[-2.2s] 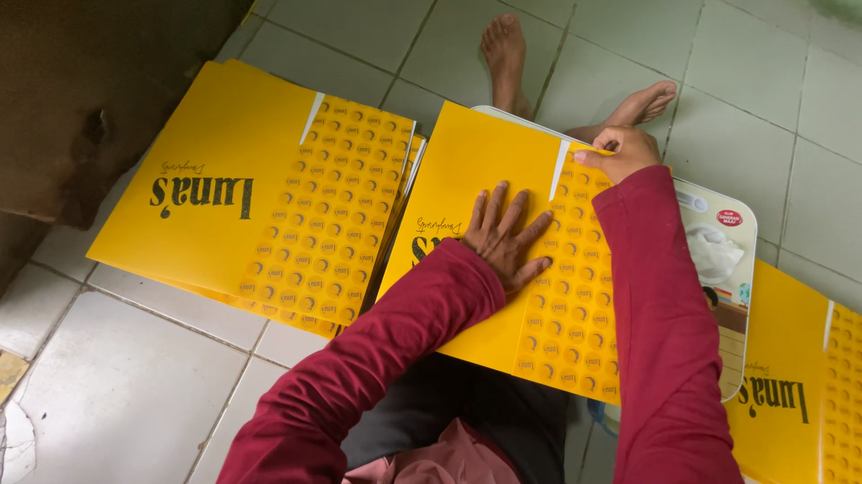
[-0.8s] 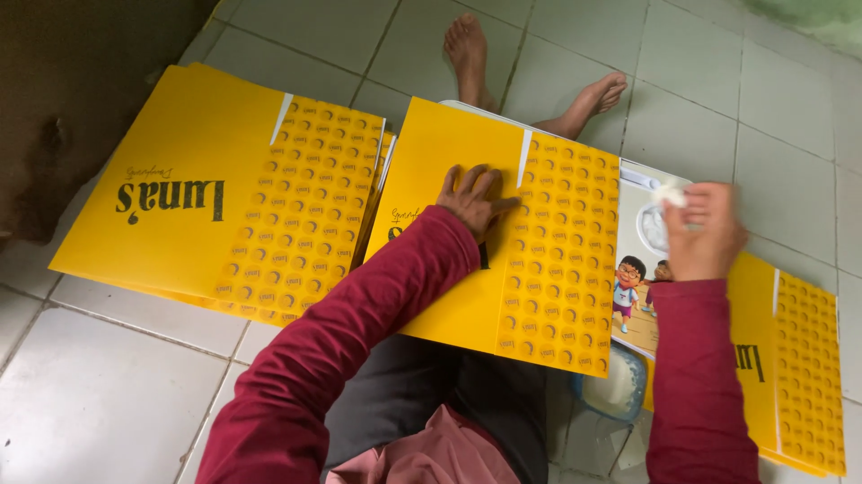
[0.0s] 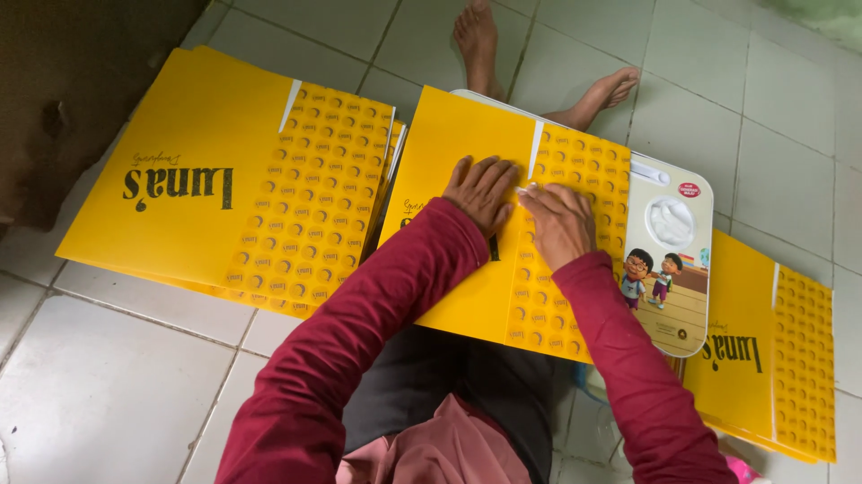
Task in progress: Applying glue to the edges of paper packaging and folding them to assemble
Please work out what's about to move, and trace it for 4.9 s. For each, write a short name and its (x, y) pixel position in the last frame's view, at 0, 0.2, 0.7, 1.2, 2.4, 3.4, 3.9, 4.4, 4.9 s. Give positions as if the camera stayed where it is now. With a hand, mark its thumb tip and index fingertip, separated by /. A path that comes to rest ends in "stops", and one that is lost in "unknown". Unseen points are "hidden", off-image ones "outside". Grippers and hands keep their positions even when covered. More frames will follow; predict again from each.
yellow Luna's paper bag: (509, 222) (510, 220) (506, 219) (508, 214) (333, 140) (277, 179) (272, 179) (235, 183) (235, 183)
yellow Luna's paper bag: (761, 347) (761, 347) (761, 347) (761, 347) (761, 347) (761, 347) (761, 347) (761, 347) (794, 362)
small white tissue wad: (527, 190) (524, 217) (527, 197) (540, 160) hidden (677, 220) stops
left hand: (510, 206)/(518, 172) (512, 211)/(518, 164) (506, 206)/(518, 162) (508, 207)/(520, 164) (134, 216)/(124, 187) (109, 208)/(96, 194) (132, 203)/(115, 184) (363, 194)/(364, 157) (669, 404)/(662, 383)
right hand: (535, 210)/(523, 200) (528, 241)/(518, 228) (539, 216)/(520, 204) (555, 169)/(545, 161) (417, 312)/(428, 281) (327, 309)/(327, 287) (325, 320)/(338, 269) (582, 384)/(583, 364) (681, 427)/(717, 415)

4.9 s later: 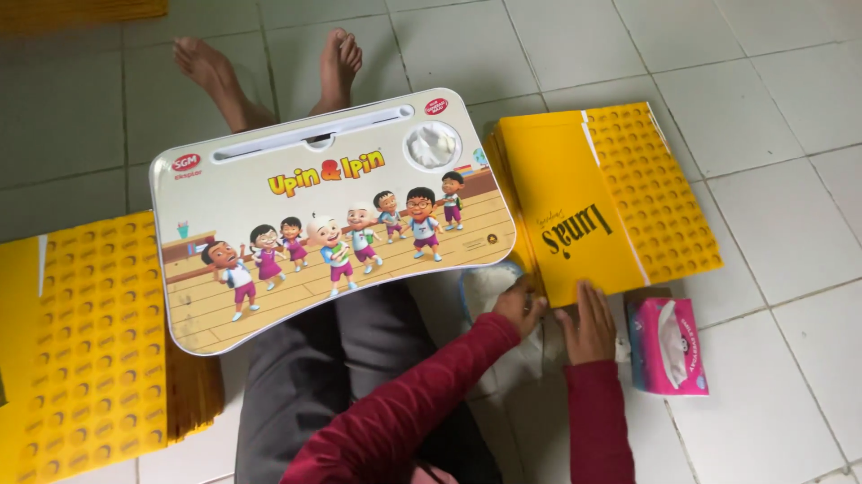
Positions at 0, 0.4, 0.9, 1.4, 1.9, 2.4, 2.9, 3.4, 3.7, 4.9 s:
yellow Luna's paper bag: (609, 199) (624, 222) (331, 204) (267, 232) (263, 226) (259, 229) (265, 229) (265, 229) (266, 231) (270, 225)
thin glue applicator stick: hidden hidden hidden hidden hidden hidden (551, 329) (553, 333) (541, 301) (501, 277)
left hand: (543, 301)/(535, 284) (560, 313)/(568, 287) (207, 346)/(184, 316) (285, 377)/(297, 351) (281, 341)/(303, 335) (280, 329)/(308, 317) stops
right hand: (560, 315)/(582, 284) (686, 337)/(659, 316) (465, 302)/(482, 281) (348, 325)/(344, 298) (361, 304)/(355, 303) (505, 321)/(507, 315) (547, 357)/(549, 351) (565, 342)/(563, 336) (542, 313)/(547, 310) (514, 281)/(512, 274)

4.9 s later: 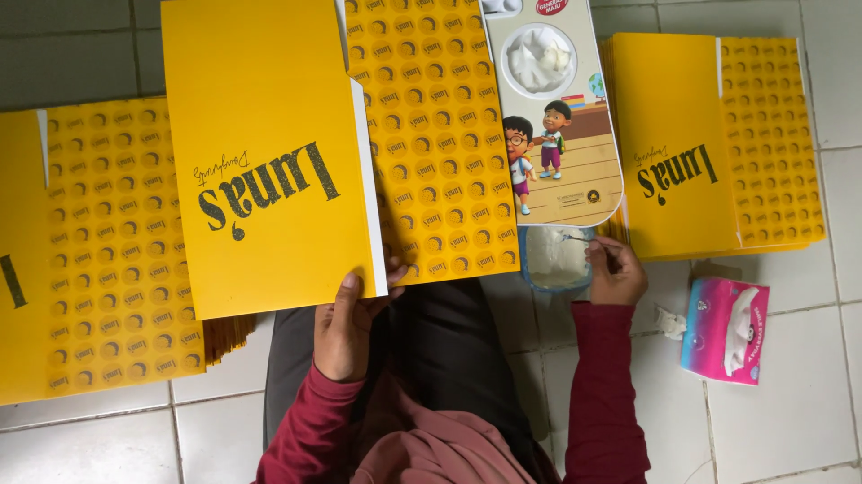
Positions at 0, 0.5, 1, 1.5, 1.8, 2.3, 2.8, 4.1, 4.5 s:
yellow Luna's paper bag: (343, 141) (346, 146) (329, 153) (308, 150) (304, 151) (310, 151) (312, 150) (334, 145) (320, 147)
thin glue applicator stick: (582, 239) (561, 264) (523, 280) (397, 261) (393, 238) (396, 248) (391, 294) (374, 179) (369, 171)
left hand: (351, 274)/(377, 260) (351, 277)/(375, 265) (359, 280)/(370, 253) (346, 281)/(368, 263) (348, 276)/(365, 262) (346, 281)/(366, 260) (348, 279)/(366, 259) (372, 278)/(383, 269) (362, 275)/(374, 265)
right hand: (596, 247)/(596, 239) (561, 268)/(565, 256) (552, 284)/(562, 279) (417, 261)/(422, 258) (413, 238)/(415, 236) (418, 244)/(417, 240) (406, 289)/(410, 285) (402, 183)/(389, 178) (396, 171)/(379, 166)

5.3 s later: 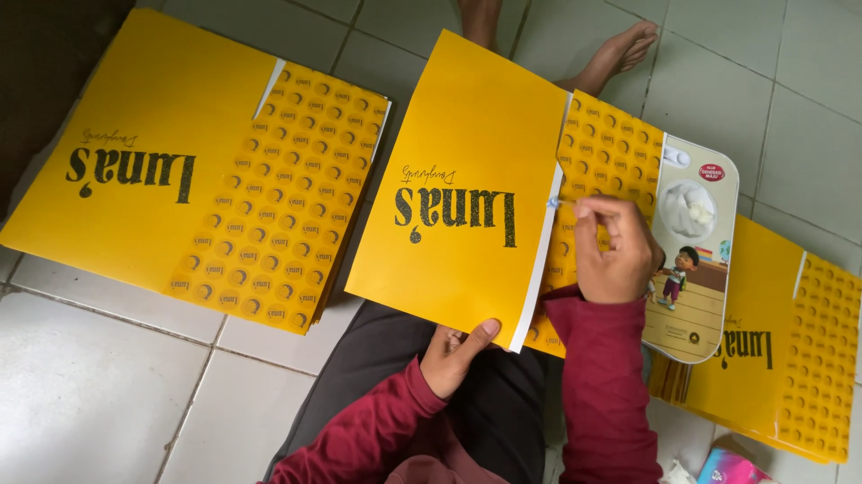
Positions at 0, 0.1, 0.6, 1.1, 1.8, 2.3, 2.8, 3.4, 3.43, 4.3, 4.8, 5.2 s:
yellow Luna's paper bag: (509, 202) (511, 200) (509, 203) (509, 205) (511, 207) (512, 207) (511, 206) (511, 207) (511, 207) (510, 204) (518, 202) (529, 212)
thin glue applicator stick: (575, 204) (576, 188) (576, 224) (573, 219) (580, 197) (587, 170) (586, 211) (589, 176) (589, 181) (544, 346) (670, 405) (634, 384)
left hand: (494, 322)/(508, 320) (495, 323)/(509, 322) (495, 324)/(509, 330) (495, 325)/(510, 341) (496, 326)/(510, 337) (497, 326)/(511, 341) (495, 328)/(508, 341) (494, 327)/(508, 332) (494, 327)/(509, 331) (493, 323)/(501, 342) (491, 325)/(472, 353) (473, 333)/(487, 309)
right hand: (588, 210)/(587, 207) (589, 195)/(585, 192) (592, 227)/(590, 224) (587, 223)/(582, 219) (597, 198)/(590, 194) (599, 175)/(593, 169) (600, 208)/(598, 205) (609, 172)/(609, 163) (607, 176)/(609, 167) (555, 347)/(552, 345) (706, 424)/(715, 431) (646, 390)/(649, 387)

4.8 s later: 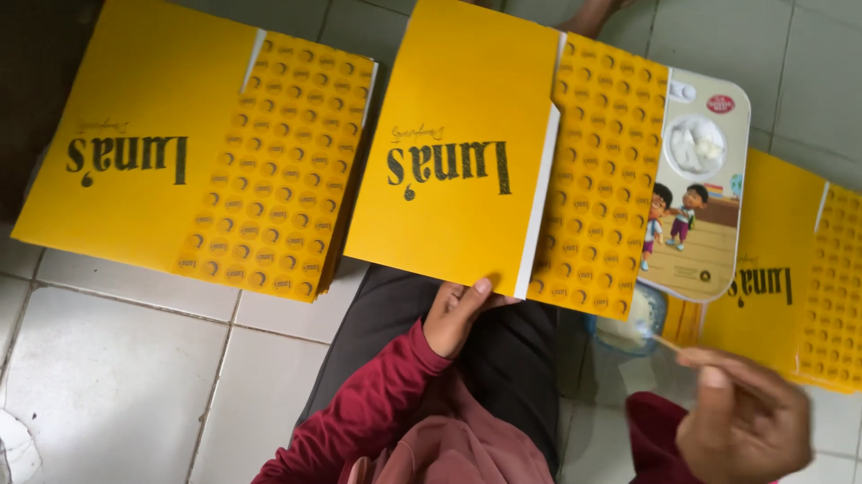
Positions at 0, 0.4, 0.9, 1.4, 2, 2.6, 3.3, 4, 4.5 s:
yellow Luna's paper bag: (509, 155) (521, 165) (526, 163) (541, 158) (504, 162) (496, 165) (492, 168) (514, 152) (537, 164)
thin glue applicator stick: (673, 347) (645, 334) (640, 329) (695, 356) (568, 332) (563, 336) (560, 334) (725, 351) (648, 322)
left hand: (490, 283)/(473, 312) (472, 292)/(486, 268) (460, 290)/(478, 264) (487, 281)/(506, 269) (503, 265)/(507, 289) (511, 269)/(511, 292) (507, 270)/(517, 286) (499, 272)/(493, 302) (512, 285)/(506, 271)
right hand: (711, 361)/(720, 368) (658, 339)/(661, 336) (641, 328)/(644, 323) (719, 372)/(729, 370) (587, 367)/(597, 371) (578, 363)/(584, 369) (569, 355)/(570, 375) (746, 385)/(757, 380) (657, 328)/(660, 322)

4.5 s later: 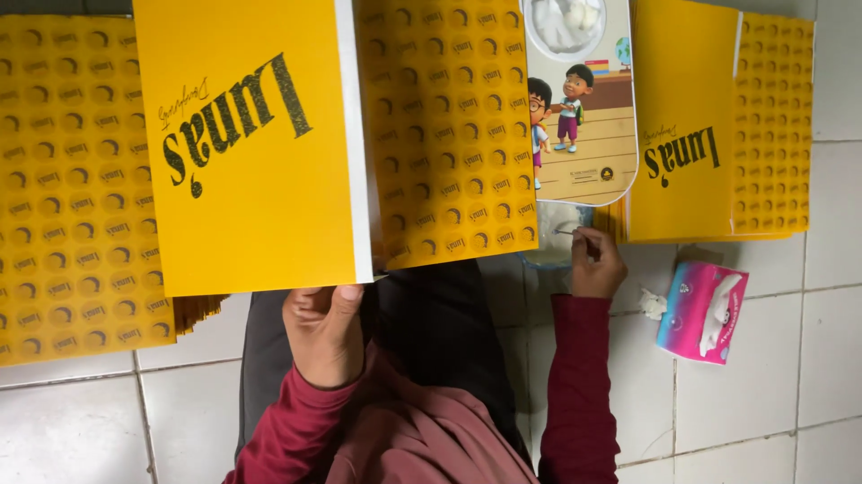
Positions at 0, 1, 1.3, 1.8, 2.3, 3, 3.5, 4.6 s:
yellow Luna's paper bag: (337, 114) (335, 108) (332, 111) (337, 115) (317, 108) (292, 114) (291, 118) (286, 119)
thin glue applicator stick: (571, 234) (562, 248) (578, 240) (589, 250) (484, 319) (432, 312) (408, 312) (420, 323)
left hand: (354, 274)/(348, 257) (313, 283)/(328, 256) (317, 282)/(327, 250) (331, 281)/(340, 265) (377, 254)/(370, 277) (373, 259)/(381, 281) stops
right hand: (580, 238)/(581, 231) (563, 245)/(563, 239) (592, 244)/(597, 240) (604, 253)/(610, 250) (525, 353)/(535, 358) (466, 333)/(469, 345) (431, 340)/(438, 351) (449, 338)/(441, 362)

